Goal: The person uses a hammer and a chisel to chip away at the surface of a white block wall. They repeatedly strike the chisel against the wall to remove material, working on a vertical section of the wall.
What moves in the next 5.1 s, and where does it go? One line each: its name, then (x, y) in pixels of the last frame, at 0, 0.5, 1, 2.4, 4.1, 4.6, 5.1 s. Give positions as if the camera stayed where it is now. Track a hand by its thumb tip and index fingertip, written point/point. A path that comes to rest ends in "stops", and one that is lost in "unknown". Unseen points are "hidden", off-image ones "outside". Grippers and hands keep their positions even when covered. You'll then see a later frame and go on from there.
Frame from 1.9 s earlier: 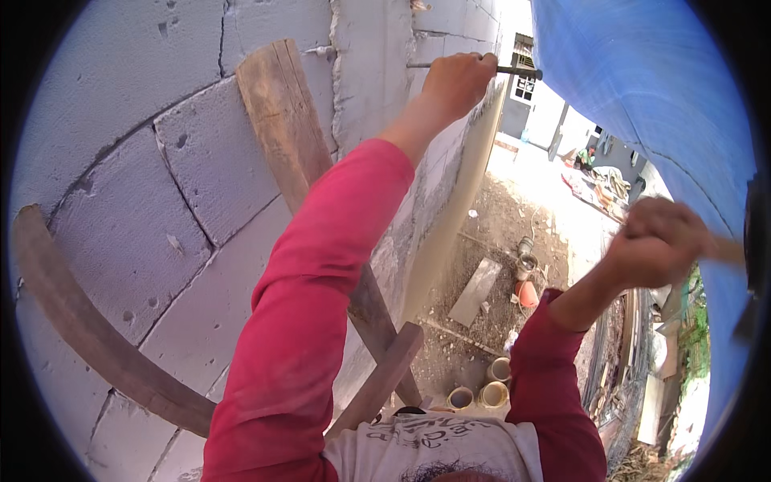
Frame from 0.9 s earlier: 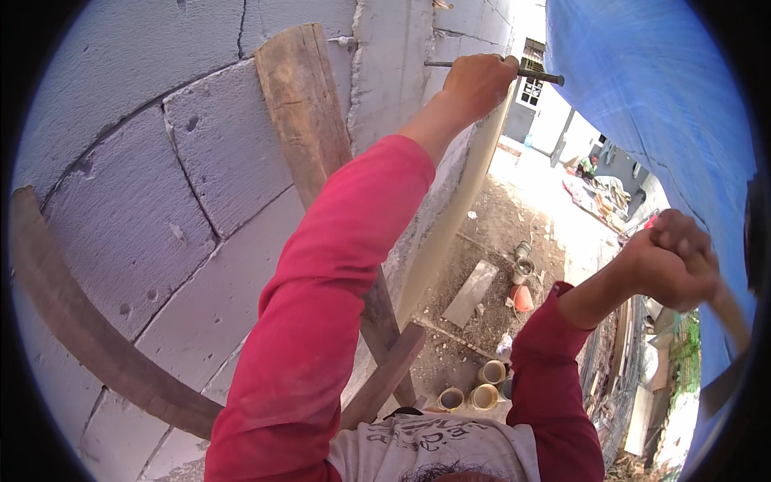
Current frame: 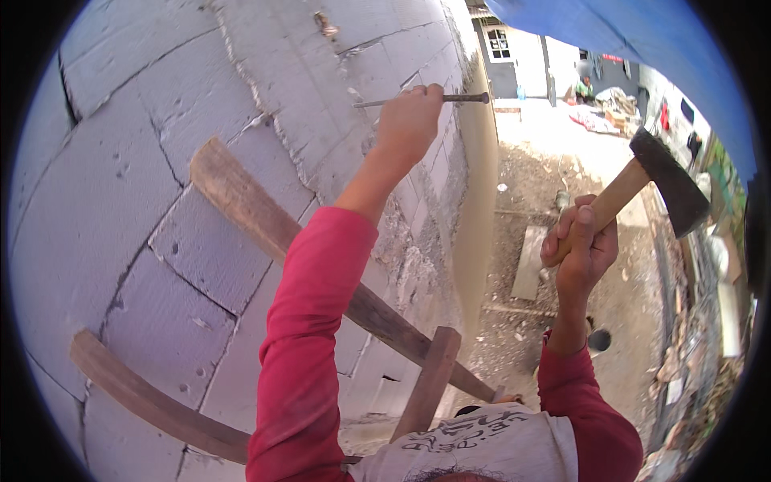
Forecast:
wooden-handled hatchet: (622, 190) (604, 194) (663, 194) (584, 179) (650, 254) (611, 235) (628, 195)
left hand: (432, 103)/(432, 99) (431, 102)/(427, 100) (431, 94)/(427, 92) (430, 108)/(430, 103) (426, 125)/(433, 116) (426, 116)/(432, 109) (421, 107)/(425, 100)
right hand: (595, 209)/(584, 195) (596, 215)/(575, 202) (657, 208)/(610, 170) (562, 195)/(543, 210) (610, 220)/(586, 213) (551, 198)/(530, 199) (606, 196)/(563, 185)

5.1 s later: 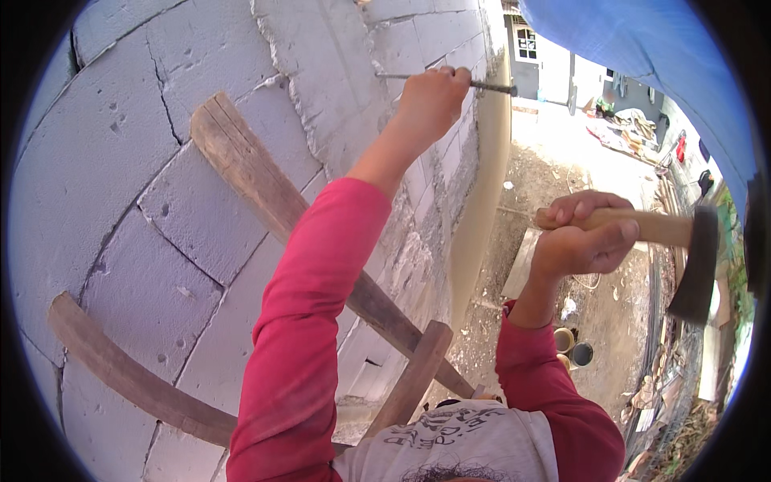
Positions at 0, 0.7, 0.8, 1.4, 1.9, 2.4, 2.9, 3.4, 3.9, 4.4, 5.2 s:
long metal chisel: (448, 81) (447, 88) (452, 93) (459, 118) (448, 101) (430, 108) (449, 117) (435, 106) (440, 110) (436, 104) (464, 98)
wooden-handled hatchet: (653, 228) (568, 179) (607, 232) (589, 223) (586, 206) (490, 185) (528, 253) (516, 218) (519, 219) (480, 184) (488, 171)
left hand: (452, 89)/(458, 83) (447, 105)/(457, 95) (450, 105)/(460, 96) (459, 134)/(467, 127) (450, 119)/(462, 110) (431, 117)/(438, 112) (432, 119)/(442, 116) (436, 124)/(447, 117) (443, 127)/(449, 119) (441, 123)/(445, 113) (459, 104)/(478, 90)
right hand: (632, 223)/(590, 202) (529, 198)/(514, 203) (545, 207)/(522, 208) (574, 234)/(553, 248) (566, 216)/(549, 224) (480, 208)/(475, 213) (480, 219)/(481, 228) (495, 225)/(496, 227) (495, 227)/(488, 229) (477, 208)/(466, 220) (473, 179)/(470, 181)

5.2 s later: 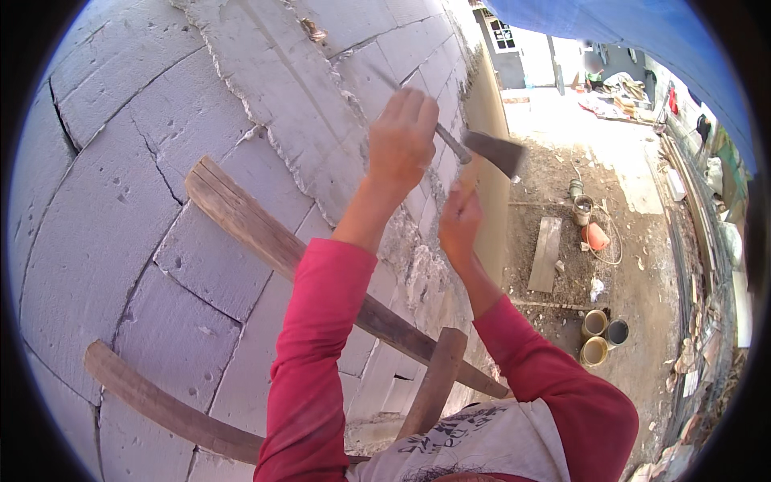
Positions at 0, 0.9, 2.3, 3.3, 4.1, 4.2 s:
long metal chisel: (420, 113) (272, 70) (405, 109) (400, 67) (405, 44) (406, 46)
wooden-handled hatchet: (469, 175) (362, 108) (460, 156) (558, 112) (669, 128) (622, 96)
left hand: (418, 120)/(431, 102) (286, 50)/(286, 49) (406, 120)/(416, 108) (408, 74)/(410, 68) (408, 54)/(410, 46) (412, 53)/(414, 44)
right hand: (455, 186)/(454, 189) (362, 119)/(375, 122) (458, 176)/(446, 186) (550, 140)/(520, 142) (610, 107)/(584, 98) (573, 105)/(551, 99)

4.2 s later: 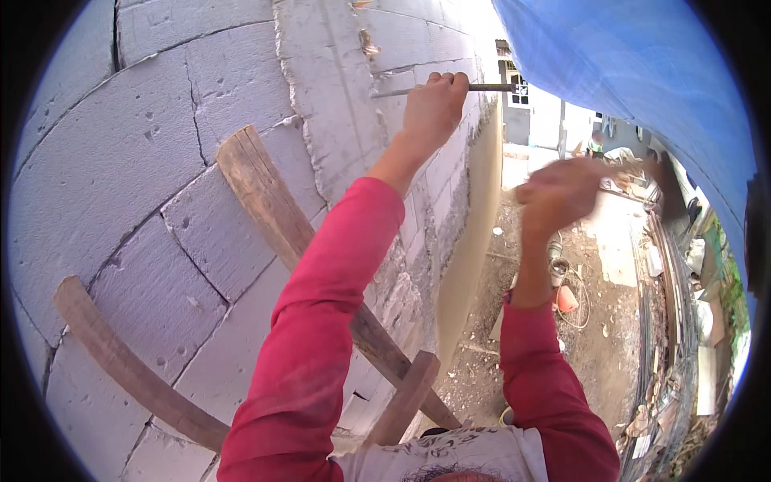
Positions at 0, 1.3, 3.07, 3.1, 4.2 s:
long metal chisel: (446, 88) (435, 87) (432, 70) (433, 72) (426, 82)
wooden-handled hatchet: (618, 171) (532, 131) (547, 106) (569, 104) (601, 142)
left hand: (449, 96)/(454, 88) (437, 95)/(443, 88) (440, 78)/(442, 72) (438, 79)/(440, 73) (426, 90)/(436, 80)
right hand: (577, 172)/(559, 163) (501, 159)/(497, 164) (542, 127)/(525, 144) (557, 125)/(534, 141) (582, 157)/(560, 171)

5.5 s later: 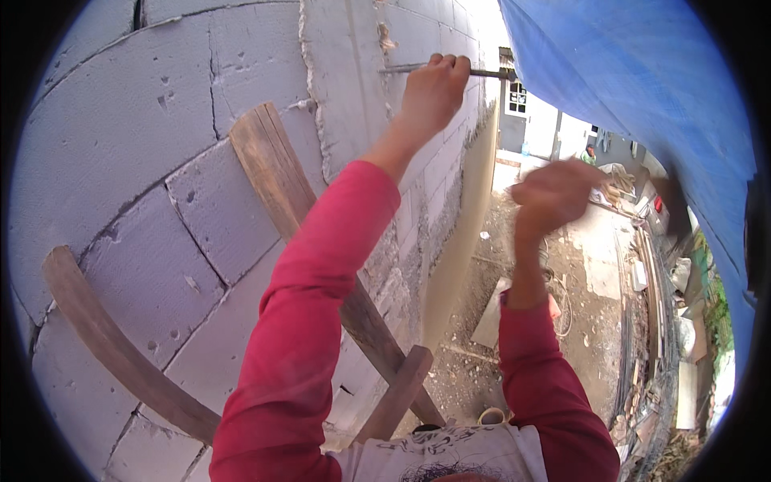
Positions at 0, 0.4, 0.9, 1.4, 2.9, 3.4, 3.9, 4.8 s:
long metal chisel: (449, 70) (454, 70) (475, 98) (454, 129) (434, 114) (451, 127) (448, 121) (446, 120)
wooden-handled hatchet: (620, 187) (677, 207) (619, 195) (543, 234) (510, 171) (598, 219) (648, 259) (584, 219)
left hand: (448, 81)/(457, 73) (459, 76)/(462, 70) (478, 111)/(489, 102) (452, 137)/(466, 131) (434, 126)/(445, 116) (452, 139)/(464, 129) (447, 130)/(461, 120) (445, 131)/(458, 122)
right hand: (570, 164)/(556, 152) (599, 159)/(589, 163) (605, 199)/(574, 215) (541, 252)/(519, 255) (503, 189)/(495, 206) (580, 227)/(551, 245) (626, 243)/(597, 233) (534, 195)/(518, 202)

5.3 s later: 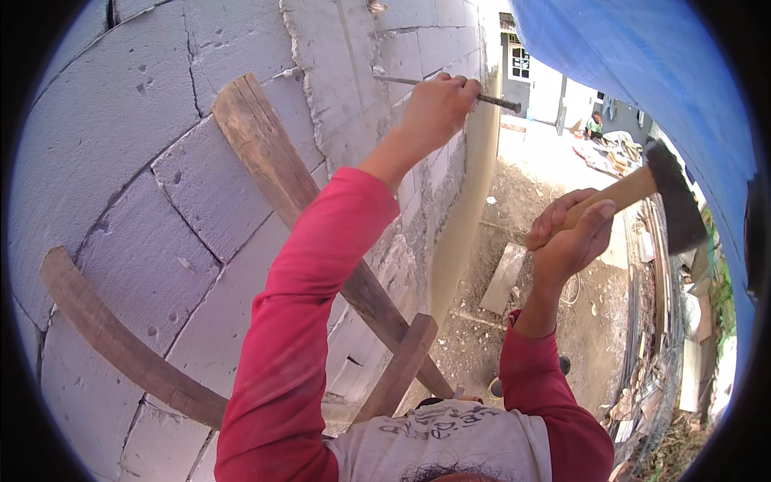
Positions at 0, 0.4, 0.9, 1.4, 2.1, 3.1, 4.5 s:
long metal chisel: (449, 89) (455, 98) (447, 95) (437, 87) (436, 98) (440, 108) (445, 104)
wooden-handled hatchet: (624, 193) (615, 192) (608, 196) (610, 210) (528, 178) (579, 212) (614, 212)
left hand: (452, 102)/(465, 93) (455, 106)/(469, 101) (448, 105)/(463, 97) (437, 97)/(453, 89) (441, 115)/(451, 106) (440, 122)/(446, 114) (443, 114)/(447, 104)
right hand: (615, 205)/(573, 205) (605, 205)/(564, 215) (607, 214)/(561, 218) (592, 217)/(551, 206) (511, 194)/(501, 211) (567, 229)/(540, 226) (597, 216)/(560, 222)

